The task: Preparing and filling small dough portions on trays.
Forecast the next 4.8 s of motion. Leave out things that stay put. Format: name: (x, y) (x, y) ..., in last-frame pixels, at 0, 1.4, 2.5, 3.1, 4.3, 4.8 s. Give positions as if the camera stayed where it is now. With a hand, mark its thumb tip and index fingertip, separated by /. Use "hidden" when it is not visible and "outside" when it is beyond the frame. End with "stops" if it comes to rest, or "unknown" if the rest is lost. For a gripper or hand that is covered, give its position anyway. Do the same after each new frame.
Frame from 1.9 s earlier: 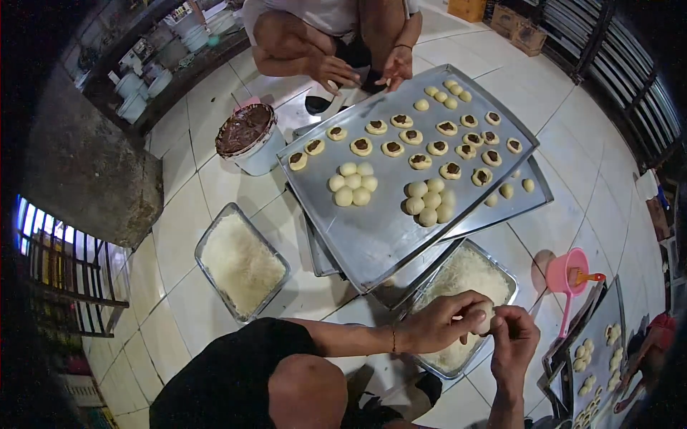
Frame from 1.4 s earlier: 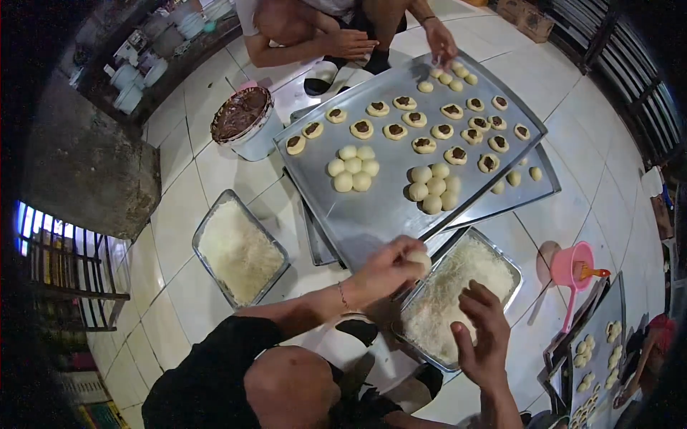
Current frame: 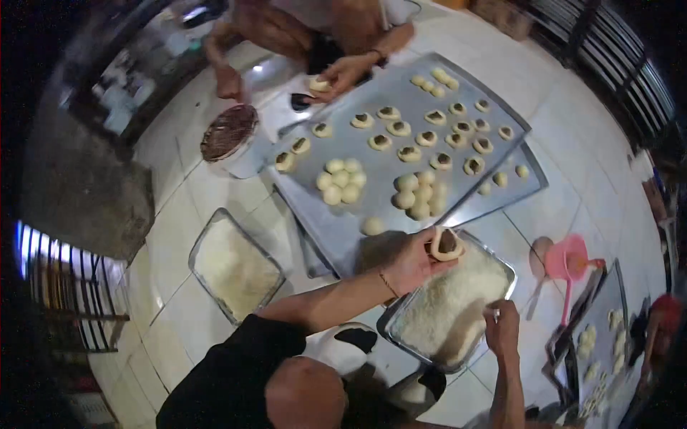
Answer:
chocolate-filled dough piece: (445, 243) (474, 317) (476, 313) (348, 219) (354, 230) (354, 230)
metal pan of grated cheese: (449, 301) (449, 301) (449, 301) (449, 301) (461, 293) (457, 288)
left hand: (432, 221)/(451, 227) (464, 310)/(480, 266) (476, 316)/(485, 303) (359, 241)/(359, 216) (382, 331)/(404, 305) (443, 405)/(449, 396)
right hand: (490, 315)/(492, 307) (479, 321)/(481, 315) (487, 317)/(491, 313) (404, 238)/(396, 218) (505, 263)/(507, 253) (493, 275)/(494, 273)

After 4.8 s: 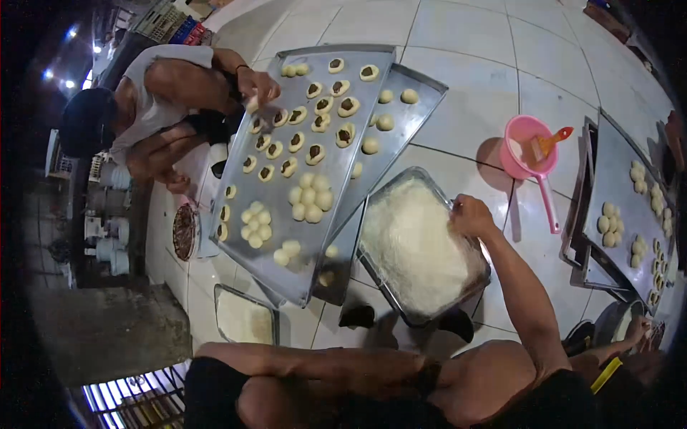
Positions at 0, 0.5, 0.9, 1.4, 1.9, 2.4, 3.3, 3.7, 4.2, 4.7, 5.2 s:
chocolate-filled dough piece: (315, 153) (315, 153) (315, 153) (321, 163) (401, 219) (403, 223) (399, 224) (400, 221) (396, 222) (394, 230) (391, 229)
left hand: (410, 386)/(420, 373) (391, 308)/(396, 286) (303, 169)/(299, 162) (302, 165)/(320, 153) (380, 215)/(397, 211) (399, 233)/(403, 210) (382, 231)/(380, 194) (388, 230)/(385, 192) (390, 236)/(382, 195) (386, 242)/(388, 208) (390, 243)/(392, 208)
right hand: (452, 216)/(456, 212) (465, 209)/(467, 200) (448, 220)/(447, 209) (464, 232)/(462, 224) (423, 233)/(416, 214) (416, 238)/(418, 202) (411, 243)/(411, 232) (408, 239)/(407, 225) (412, 234)/(408, 221) (413, 233)/(409, 217) (406, 237)/(405, 226)

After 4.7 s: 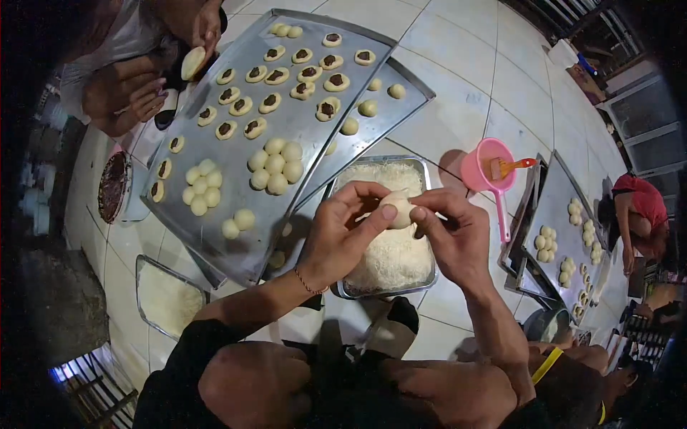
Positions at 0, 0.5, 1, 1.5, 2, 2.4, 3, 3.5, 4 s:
chocolate-filled dough piece: (397, 210) (399, 209) (377, 224) (306, 114) (299, 115) stops
chocolate-filled dough piece: (254, 129) (254, 129) (254, 129) (254, 129) (258, 125) (289, 108) (377, 208) (386, 216) (387, 200)
left hand: (385, 222)/(387, 188) (394, 223)/(397, 189) (375, 212)/(391, 205) (308, 123)/(298, 99) (250, 125)/(250, 125) (268, 107)/(284, 102) (368, 198)/(379, 191) (379, 221)/(387, 194) (375, 213)/(379, 169)
right hand: (415, 217)/(413, 200) (411, 219)/(412, 208) (392, 226)/(391, 217) (420, 218)/(418, 209) (417, 235)/(416, 219) (419, 246)/(417, 240) (394, 216)/(390, 200) (400, 229)/(399, 208) (401, 216)/(398, 201)

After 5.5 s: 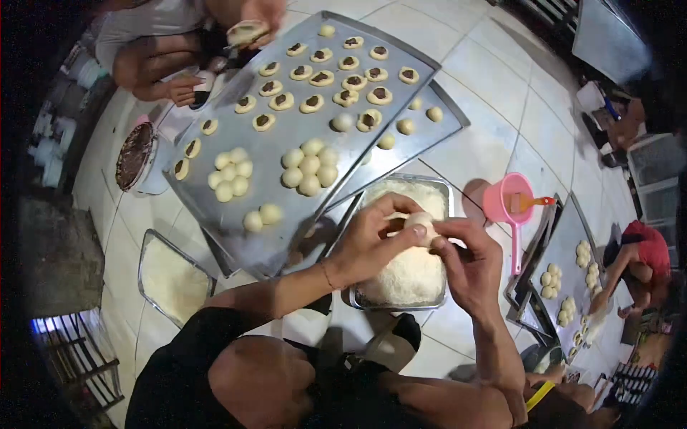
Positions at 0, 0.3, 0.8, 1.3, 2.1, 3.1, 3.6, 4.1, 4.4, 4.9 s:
chocolate-filled dough piece: (420, 228) (422, 242) (324, 131) (324, 122) stops
chocolate-filled dough piece: (311, 103) (311, 103) (311, 103) (311, 103) (386, 188) (422, 225) (428, 224) (422, 225) (425, 225) (406, 239)
left hand: (412, 230)/(422, 214) (416, 236)/(428, 227) (325, 148)/(321, 126) (297, 126)/(298, 113) (367, 177)/(388, 179) (405, 239)/(419, 211) (411, 238)/(421, 201) (422, 237)/(430, 203) (415, 228)/(418, 203) (405, 229)/(423, 226)
right hand: (440, 243)/(439, 229) (432, 241)/(430, 227) (432, 228)/(428, 219) (438, 252)/(438, 242) (438, 249)/(434, 242) (428, 236)/(429, 222) (430, 237)/(434, 218) (435, 237)/(437, 219) (442, 238)/(439, 227) (420, 249)/(417, 235)

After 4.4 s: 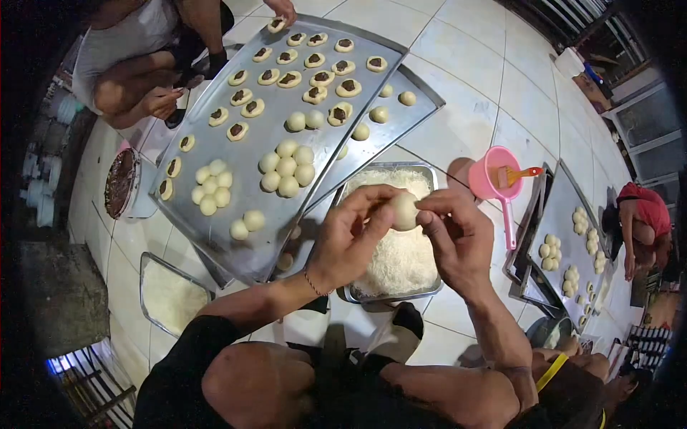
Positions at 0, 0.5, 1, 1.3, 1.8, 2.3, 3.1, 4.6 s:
chocolate-filled dough piece: (403, 211) (386, 228) (303, 116) (305, 109) (311, 109) (303, 109) stops
chocolate-filled dough piece: (315, 94) (315, 94) (315, 94) (315, 94) (315, 94) (313, 82) (373, 215) (399, 214)
left hand: (391, 216)/(391, 190) (383, 218)/(402, 212) (312, 122)/(317, 113) (313, 110)/(315, 102) (308, 108)/(312, 98) (306, 77)/(312, 71) (358, 195)/(378, 203) (393, 213)/(401, 169)
right hand: (421, 222)/(416, 212) (401, 237)/(396, 223) (412, 228)/(407, 210) (431, 212)/(428, 201) (428, 199)/(423, 193) (422, 241)/(420, 226) (423, 236)/(423, 228) (416, 221)/(416, 208)

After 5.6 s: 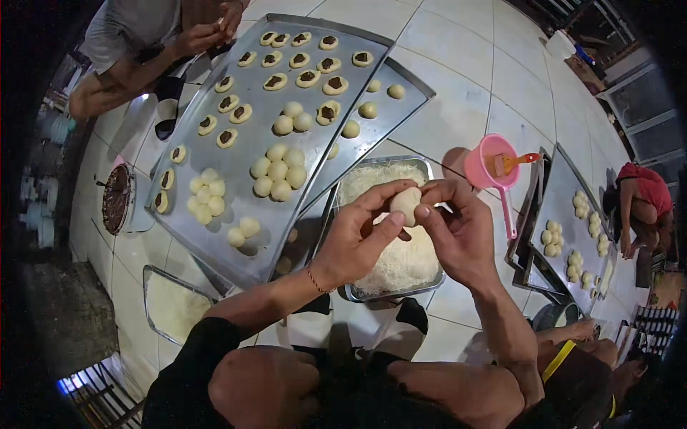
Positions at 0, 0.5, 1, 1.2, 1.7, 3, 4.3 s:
chocolate-filled dough piece: (406, 206) (374, 217) hidden hidden hidden (276, 119) (276, 119)
chocolate-filled dough piece: (327, 112) (327, 112) (327, 112) (327, 112) hidden (326, 94) (383, 205)
left hand: (398, 216)/(405, 193) (373, 202)/(387, 197) (296, 136)/(288, 119) (291, 137)/(278, 119) (303, 145)/(275, 123) (312, 98)/(314, 88) (381, 208)/(389, 193)
right hand: (420, 213)/(419, 201) (396, 233)/(392, 220) (406, 222)/(404, 211) (391, 176)/(387, 167) (301, 126)/(296, 116) (411, 217)/(407, 205) (404, 221)/(400, 198)

